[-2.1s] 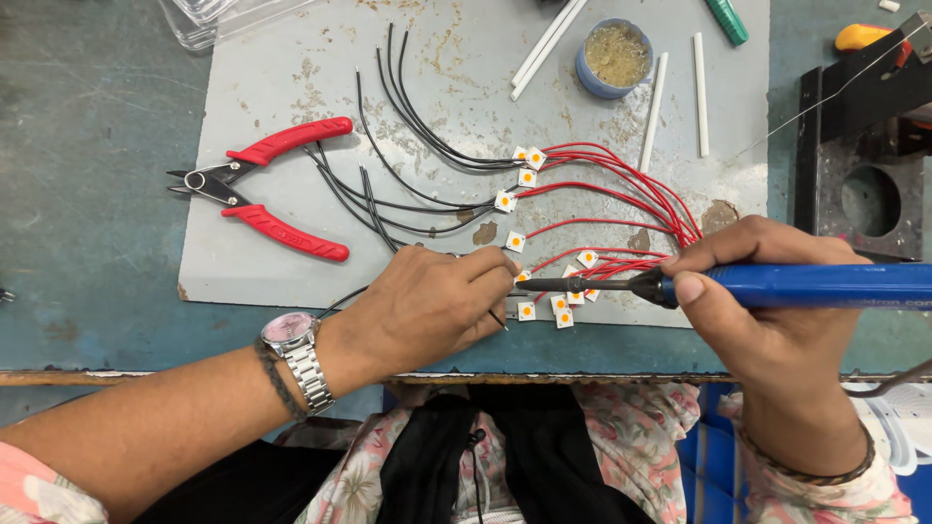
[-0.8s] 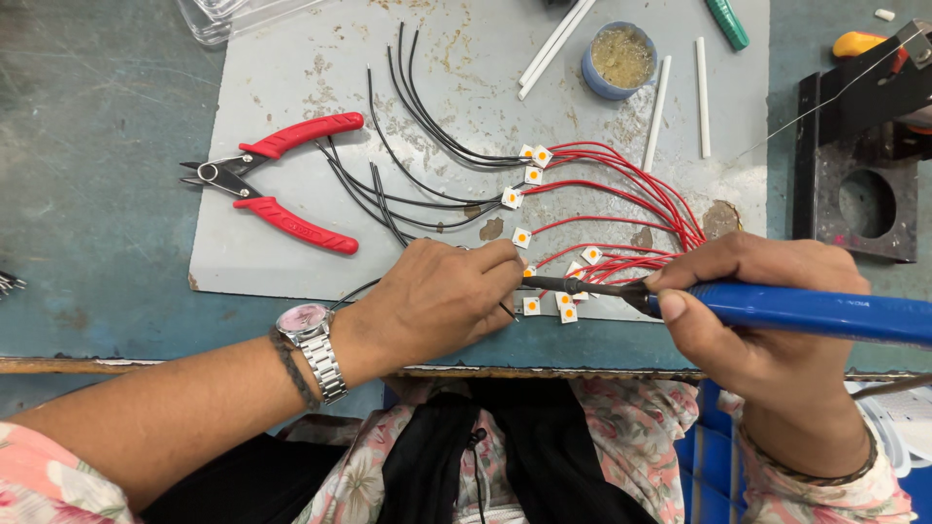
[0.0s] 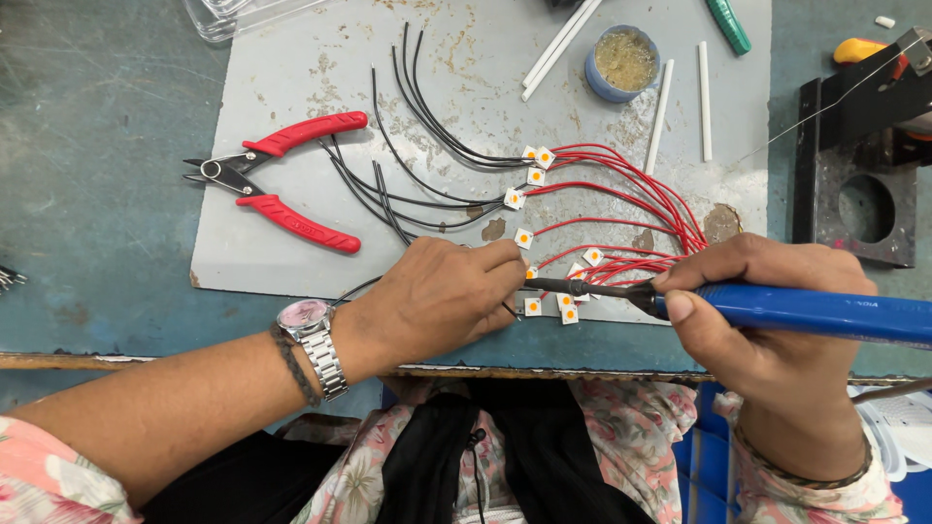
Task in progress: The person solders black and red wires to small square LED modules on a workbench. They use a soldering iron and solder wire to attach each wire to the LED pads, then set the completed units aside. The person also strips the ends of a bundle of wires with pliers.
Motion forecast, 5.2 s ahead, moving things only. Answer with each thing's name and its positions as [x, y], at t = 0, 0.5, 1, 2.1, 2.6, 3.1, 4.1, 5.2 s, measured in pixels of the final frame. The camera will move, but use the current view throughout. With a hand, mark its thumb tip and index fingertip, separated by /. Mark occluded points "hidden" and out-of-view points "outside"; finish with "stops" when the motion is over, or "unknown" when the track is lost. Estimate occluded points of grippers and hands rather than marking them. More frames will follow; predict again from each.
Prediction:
blue soldering iron: [721, 304] [731, 302] [750, 303] [770, 295] [757, 277] [585, 262] [622, 270] [734, 318]
square LED module with wire: [530, 272] [530, 272] [530, 272] [530, 272] [532, 273] [523, 212] stops
square LED module with wire: [533, 306] [533, 306] [533, 306] [533, 306] [533, 306] [533, 306] [542, 278] [538, 279]
left hand: [505, 316]/[506, 281] [507, 316]/[505, 279] [508, 313]/[505, 279] [514, 311]/[505, 282] [515, 300]/[512, 272] [500, 253]/[505, 237] [511, 304]/[508, 291] [520, 302]/[514, 288]
right hand: [673, 294]/[677, 276] [684, 291]/[686, 275] [709, 291]/[715, 282] [721, 279]/[727, 274] [757, 314]/[755, 281] [543, 299]/[568, 270] [579, 289]/[608, 257] [692, 312]/[697, 302]

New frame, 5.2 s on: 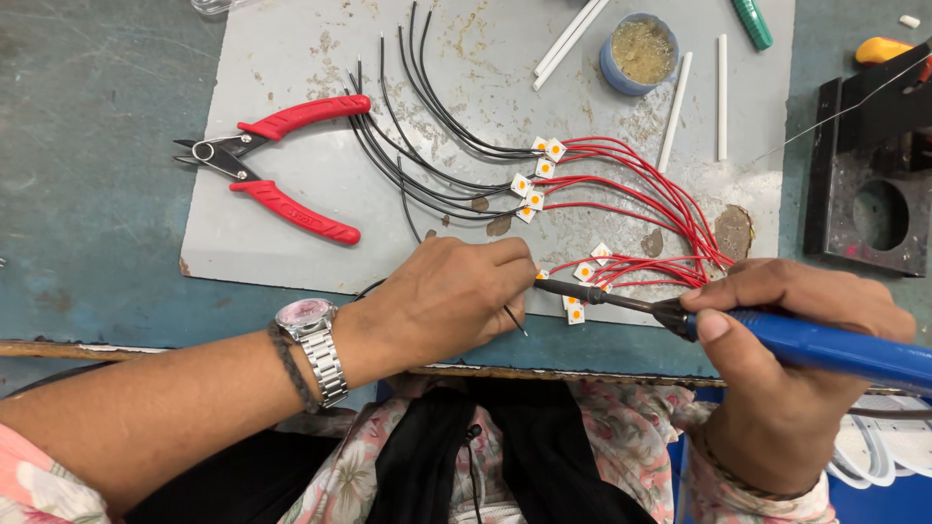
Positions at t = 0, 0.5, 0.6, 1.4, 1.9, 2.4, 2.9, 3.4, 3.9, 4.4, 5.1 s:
blue soldering iron: [743, 327] [730, 322] [730, 322] outside outside outside outside outside outside [767, 331] [773, 321]
right hand: [699, 320]/[705, 309] [689, 315]/[686, 290] [690, 320]/[686, 294] [915, 204]/[901, 207] [909, 142]/[905, 149] [913, 134]/[914, 140] [907, 134]/[913, 139] [906, 139]/[912, 144] [920, 219]/[911, 219] [727, 319]/[742, 309] [725, 307]/[731, 299]

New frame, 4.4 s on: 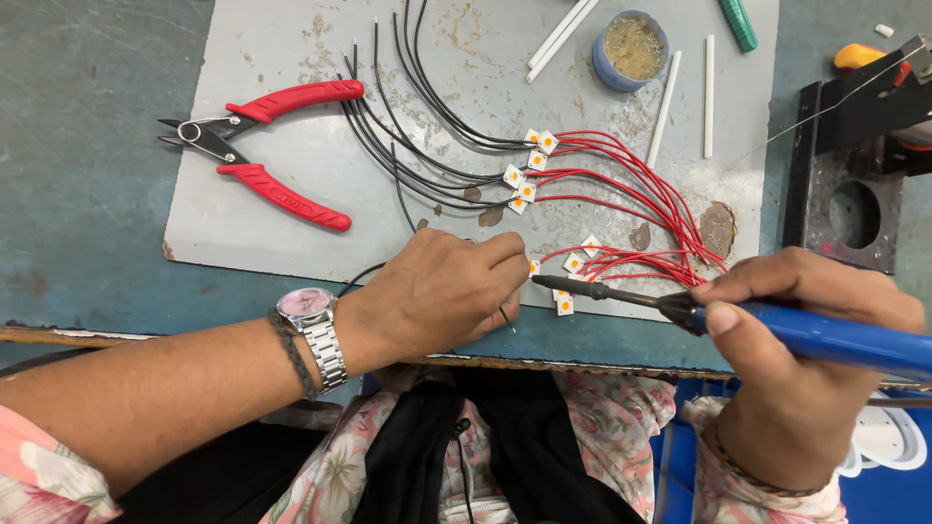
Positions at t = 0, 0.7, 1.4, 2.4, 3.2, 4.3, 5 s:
blue soldering iron: [750, 320] [756, 310] [766, 267] [632, 237] [628, 237] [608, 251] [760, 268]
square LED module with wire: [533, 268] [533, 268] [539, 253] [522, 198] [490, 188] stops
square LED module with wire: [590, 245] [590, 245] [590, 245] [573, 225] [554, 249] [541, 267] [541, 269]
left hand: [510, 296]/[498, 283] [511, 297]/[497, 281] [497, 282]/[499, 251] [503, 203]/[527, 165] [499, 260]/[502, 241] [506, 275]/[505, 263] [510, 289]/[514, 272]
right hand: [712, 309]/[726, 299] [710, 297]/[716, 289] [762, 320]/[762, 272] [593, 262]/[613, 237] [586, 272]/[615, 238] [581, 275]/[595, 253] [706, 294]/[757, 271]

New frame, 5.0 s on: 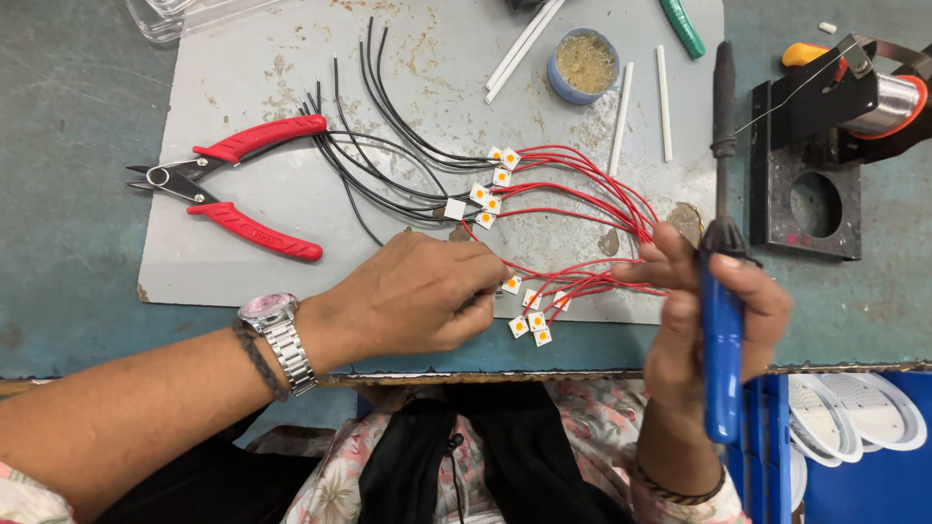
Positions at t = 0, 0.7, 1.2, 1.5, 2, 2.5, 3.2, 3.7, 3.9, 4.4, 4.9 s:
blue soldering iron: [722, 265] [761, 337] [715, 307] [708, 293] [735, 302] [703, 303] [713, 301] [733, 299] [762, 298] [692, 262] [653, 255]
square LED module with wire: [511, 284] [511, 284] [511, 284] [511, 284] [511, 284] [511, 284] [511, 284] [511, 284] [511, 284] [507, 271] [492, 248]
left hand: [487, 303]/[490, 285] [492, 299]/[496, 283] [496, 303]/[487, 287] [497, 302]/[489, 286] [496, 301]/[488, 285] [498, 301]/[491, 285] [496, 300]/[487, 285] [496, 298]/[487, 286] [496, 298]/[487, 286] [488, 286]/[479, 271] [395, 141]/[411, 99]
right hand: [674, 294]/[720, 268] [796, 340]/[792, 301] [671, 300]/[680, 290] [664, 289]/[669, 274] [690, 294]/[695, 282] [656, 297]/[659, 290] [670, 296]/[675, 284] [689, 290]/[693, 277] [740, 288]/[740, 282] [688, 316]/[700, 258] [623, 292]/[648, 254]

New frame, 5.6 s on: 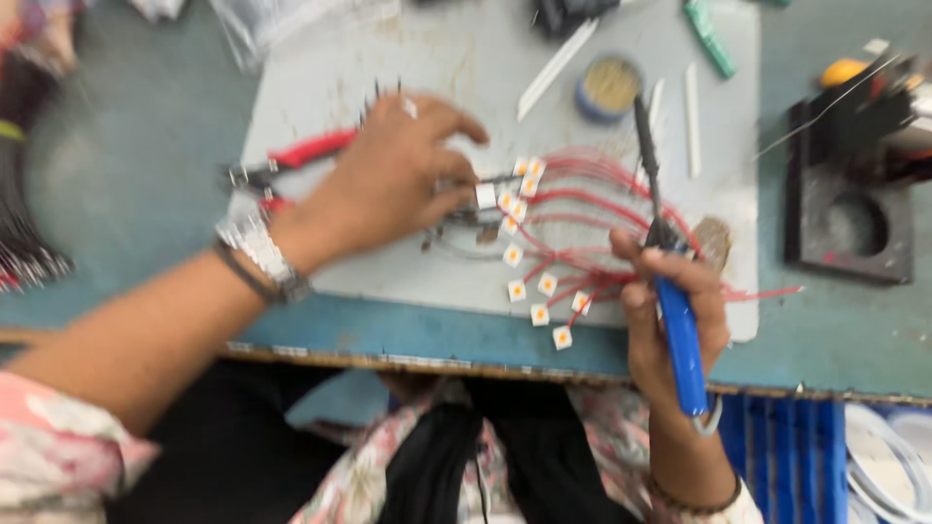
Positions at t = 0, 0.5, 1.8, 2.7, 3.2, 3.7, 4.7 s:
blue soldering iron: [666, 265] [651, 259] [621, 242] [670, 257] [697, 263] [731, 270] [645, 262]
bunch of LED modules with red and black wires: [521, 194] [515, 199] [517, 168] outside hidden hidden hidden
left hand: [468, 199]/[461, 194] [477, 274]/[459, 148] [496, 150]/[448, 181] outside unknown
right hand: [629, 286]/[651, 260] [604, 284]/[631, 257] [587, 277]/[606, 232] [615, 283]/[655, 253] [608, 218]/[649, 197] [641, 285]/[715, 271] [589, 295]/[630, 254]

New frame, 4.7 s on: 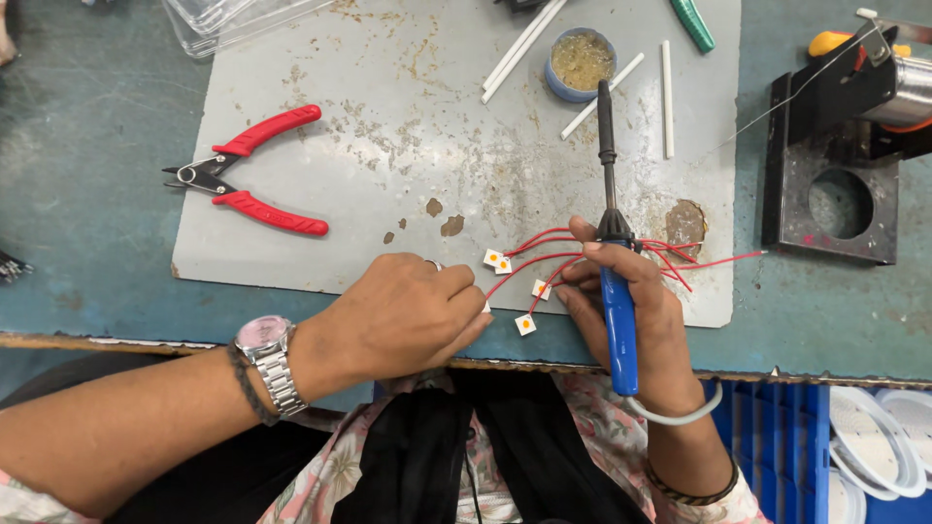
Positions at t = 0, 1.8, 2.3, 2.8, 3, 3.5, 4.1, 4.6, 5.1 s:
blue soldering iron: [613, 255] outside hidden hidden hidden hidden hidden hidden hidden
bundle of red and black wires: hidden hidden outside outside outside [319, 436] [335, 437] [325, 449] [329, 451]
right hand: [558, 288]/[596, 247] outside unknown

